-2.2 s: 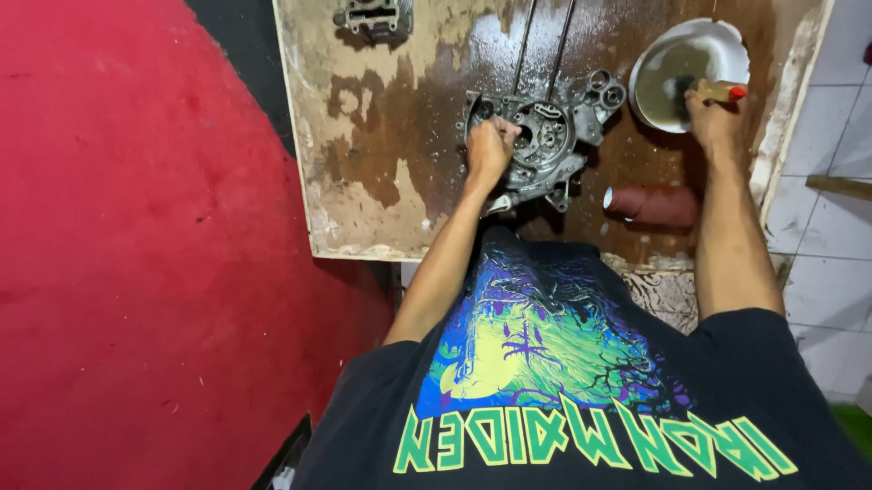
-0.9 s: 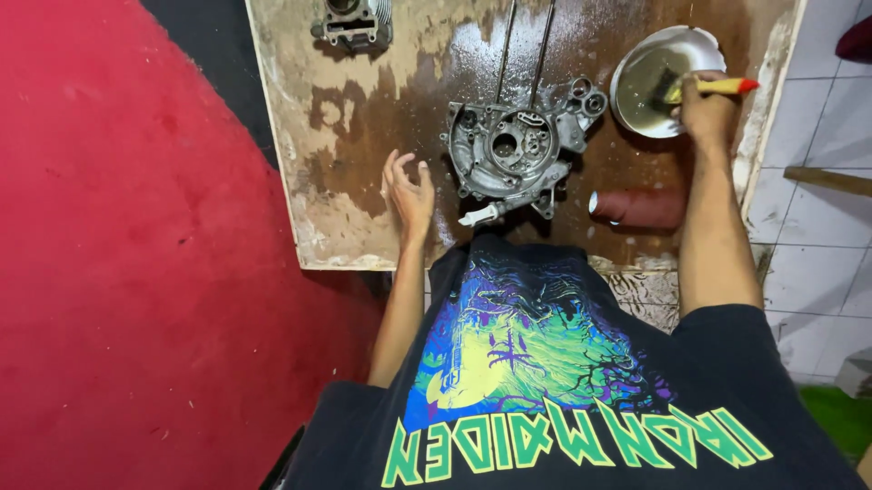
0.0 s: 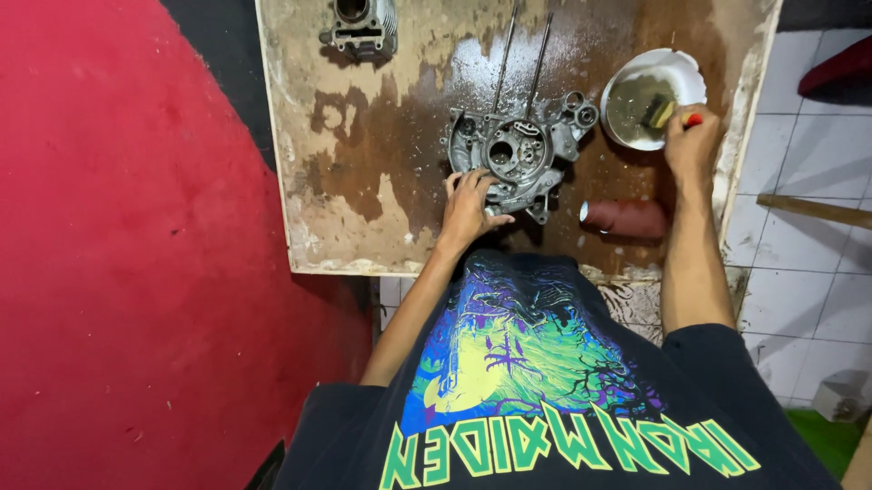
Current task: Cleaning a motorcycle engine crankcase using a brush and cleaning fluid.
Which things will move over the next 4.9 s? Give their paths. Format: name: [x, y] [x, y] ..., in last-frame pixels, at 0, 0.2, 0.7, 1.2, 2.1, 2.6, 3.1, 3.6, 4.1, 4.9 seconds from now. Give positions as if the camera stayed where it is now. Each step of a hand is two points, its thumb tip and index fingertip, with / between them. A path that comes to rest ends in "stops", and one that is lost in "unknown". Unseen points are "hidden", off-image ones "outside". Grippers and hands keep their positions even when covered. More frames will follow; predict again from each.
gray metal engine crankcase with long studs: [512, 159] [511, 158] [510, 157] [511, 158] [511, 158] [508, 150] [542, 143] [531, 167] [528, 175] [532, 182]
yellow paintbrush with red tip: [673, 116] [685, 117] [619, 116] [622, 116] [622, 112] [636, 136] [671, 133] [602, 106] [575, 106] [573, 116]
left hand: [512, 220]/[498, 178] [506, 220]/[496, 179] [508, 219]/[495, 181] [506, 220]/[494, 181] [544, 223]/[524, 165] [564, 182]/[518, 128] [537, 183]/[537, 152] [519, 197]/[530, 170] [510, 206]/[524, 175] [513, 212]/[526, 173]
right hand: [678, 113]/[676, 119] [697, 108]/[689, 115] [607, 110]/[610, 102] [608, 109]/[615, 103] [607, 105]/[609, 96] [619, 129]/[619, 121] [658, 113]/[656, 101] [570, 101]/[566, 110] [543, 122]/[546, 115] [544, 138]/[537, 123]

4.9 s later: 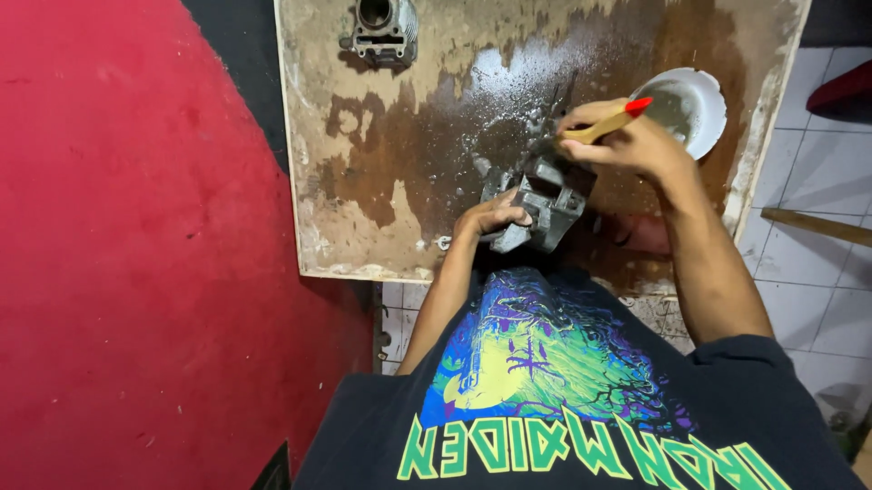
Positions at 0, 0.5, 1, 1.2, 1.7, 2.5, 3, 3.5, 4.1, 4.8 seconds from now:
gray metal engine crankcase with long studs: [544, 191] [539, 192] [544, 187] [541, 187] [538, 189] [542, 191] [538, 195] [537, 197] [544, 196] [524, 164]
yellow paintbrush with red tip: [594, 131] [620, 125] [593, 103] [600, 123] [599, 116] [591, 128] [616, 133] [563, 116] [544, 72] [636, 102]
left hand: [524, 221]/[538, 182] [518, 220]/[537, 184] [523, 216]/[534, 180] [517, 213]/[533, 183] [513, 210]/[533, 181] [514, 215]/[533, 184] [516, 217]/[530, 186] [515, 215]/[534, 187] [524, 222]/[542, 189] [491, 186]/[509, 172]
right hand: [564, 151]/[557, 136] [583, 141]/[579, 121] [573, 127]/[570, 108] [565, 147]/[563, 127] [565, 141]/[566, 123] [565, 154]/[560, 136] [587, 159]/[583, 143] [544, 139]/[549, 125] [544, 98]/[555, 91] [606, 100]/[602, 101]

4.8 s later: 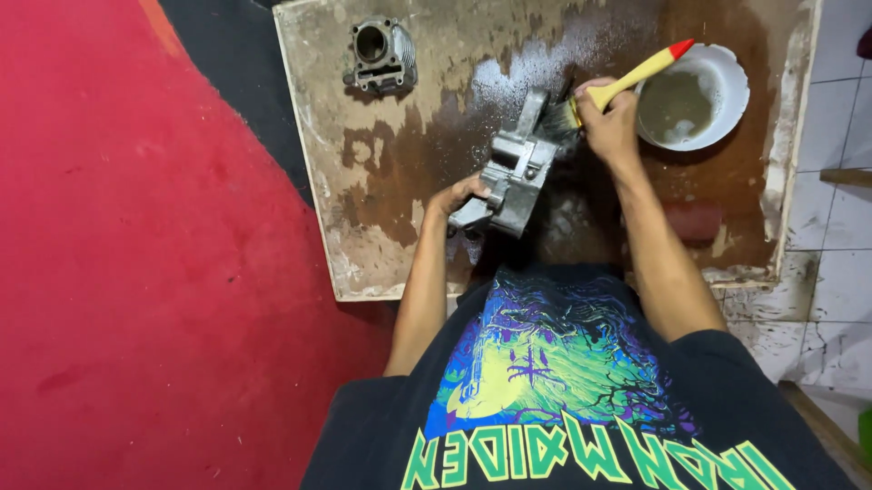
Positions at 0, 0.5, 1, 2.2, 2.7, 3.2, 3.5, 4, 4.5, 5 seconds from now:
gray metal engine crankcase with long studs: [516, 166] [513, 178] [516, 172] [516, 170] [537, 174] [525, 164] [513, 167] [535, 173] [534, 173] [522, 173]
yellow paintbrush with red tip: [610, 91] [583, 150] [597, 150] [709, 103] [716, 116] [678, 151] [642, 178] [602, 230] [608, 196] [575, 136]
left hand: [486, 192]/[504, 175] [504, 190]/[522, 175] [506, 176]/[520, 172] [510, 232]/[492, 225] [498, 229]/[500, 229] [488, 224]/[494, 223] [504, 228]/[494, 217] [500, 228]/[507, 227] [505, 230]/[505, 233] [491, 229]/[498, 228]
right hand: [579, 94]/[576, 95] [547, 139]/[548, 139] [555, 153]/[555, 148] [709, 87]/[697, 89] [708, 101]/[709, 99] [652, 144]/[649, 132] [607, 173]/[609, 160] [571, 213]/[572, 201] [581, 172]/[583, 162] [548, 141]/[545, 135]

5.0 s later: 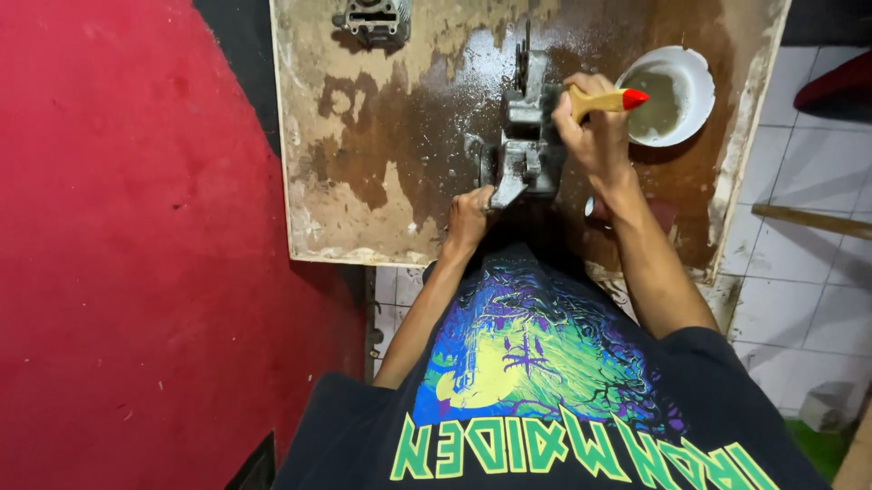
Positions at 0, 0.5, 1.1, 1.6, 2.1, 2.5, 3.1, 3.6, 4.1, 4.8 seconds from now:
yellow paintbrush with red tip: [591, 102] [541, 114] [562, 118] [604, 94] [579, 112] [562, 171] [567, 128] [661, 38] [622, 53] [602, 29]
left hand: [485, 193]/[492, 193] [494, 195]/[492, 201] [498, 193]/[495, 199] [494, 190]/[492, 196] [493, 196]/[493, 201] [492, 194]/[492, 197] [491, 194]/[490, 187] [484, 196]/[487, 196] [485, 199]/[487, 193] [482, 198]/[483, 178]
right hand: [563, 103]/[561, 97] [531, 124]/[536, 120] [540, 140]/[545, 139] [565, 114]/[562, 114] [556, 123]/[558, 118] [551, 157]/[551, 151] [554, 122]/[553, 113] [619, 39]/[612, 41] [596, 57]/[591, 60] [580, 45]/[581, 51]

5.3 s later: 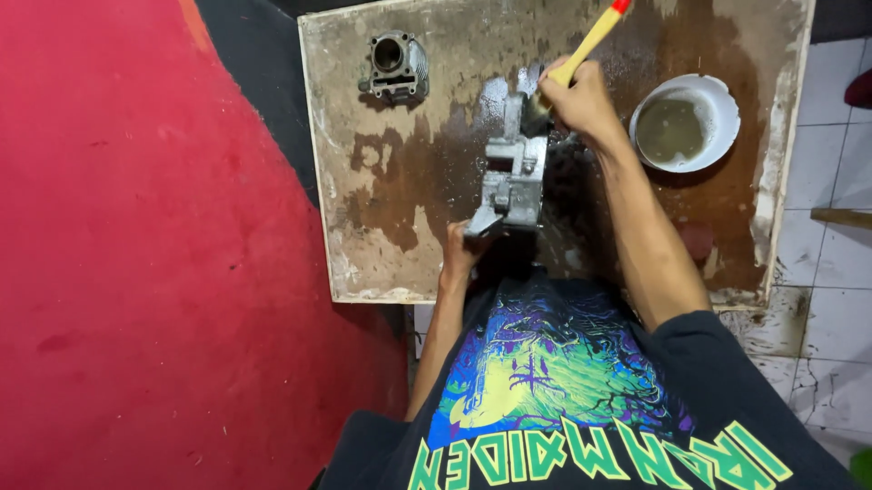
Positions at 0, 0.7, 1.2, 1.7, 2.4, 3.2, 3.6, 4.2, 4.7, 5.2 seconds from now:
gray metal engine crankcase with long studs: [514, 167] [539, 166] [567, 170] [561, 162] [545, 161] [546, 163] [541, 168] [542, 174] [514, 168] [478, 170]
yellow paintbrush with red tip: [567, 71] [551, 193] [601, 211] [598, 188] [541, 200] [602, 199] [583, 238] [614, 214] [623, 223] [687, 201]
left hand: [492, 231]/[492, 221] [504, 234]/[514, 219] [532, 232]/[530, 237] [536, 235]/[529, 231] [520, 224]/[526, 229] [513, 230]/[522, 227] [516, 237]/[518, 228] [513, 243]/[519, 228] [497, 238]/[495, 224] [492, 211]/[461, 213]
right hand: [541, 82]/[542, 84] [529, 193]/[532, 181] [577, 213]/[578, 205] [570, 198]/[572, 191] [530, 194]/[535, 188] [568, 195]/[566, 190] [566, 219]/[565, 214] [583, 194]/[581, 194] [592, 213]/[593, 207] [661, 189]/[661, 187]

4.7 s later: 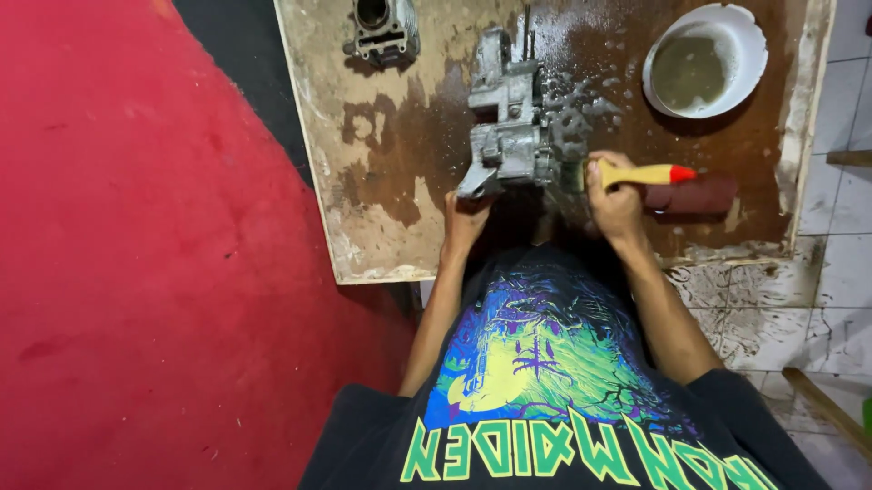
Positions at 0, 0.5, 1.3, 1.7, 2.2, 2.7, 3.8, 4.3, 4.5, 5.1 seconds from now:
gray metal engine crankcase with long studs: [507, 122] [467, 127] [466, 147] [515, 172] stops
yellow paintbrush with red tip: [627, 174] [700, 146] [760, 79] [787, 105] [765, 106] [602, 157] [566, 152] [564, 158] [559, 160] [532, 128]
left hand: [493, 200]/[490, 185] [484, 172]/[453, 176] [443, 183]/[443, 184] [480, 191]/[460, 177] [488, 187]/[468, 169] [503, 184]/[457, 186] [494, 185]/[450, 186] [476, 141]/[470, 131] [479, 143]/[475, 128] [483, 156]/[470, 136]
right hand: [593, 166]/[594, 159] [671, 133]/[671, 132] [747, 83]/[756, 70] [775, 87]/[780, 83] [759, 95]/[769, 84] [580, 155]/[586, 142] [550, 141]/[552, 133] [545, 149]/[542, 152] [544, 146]/[544, 143] [511, 135]/[512, 124]

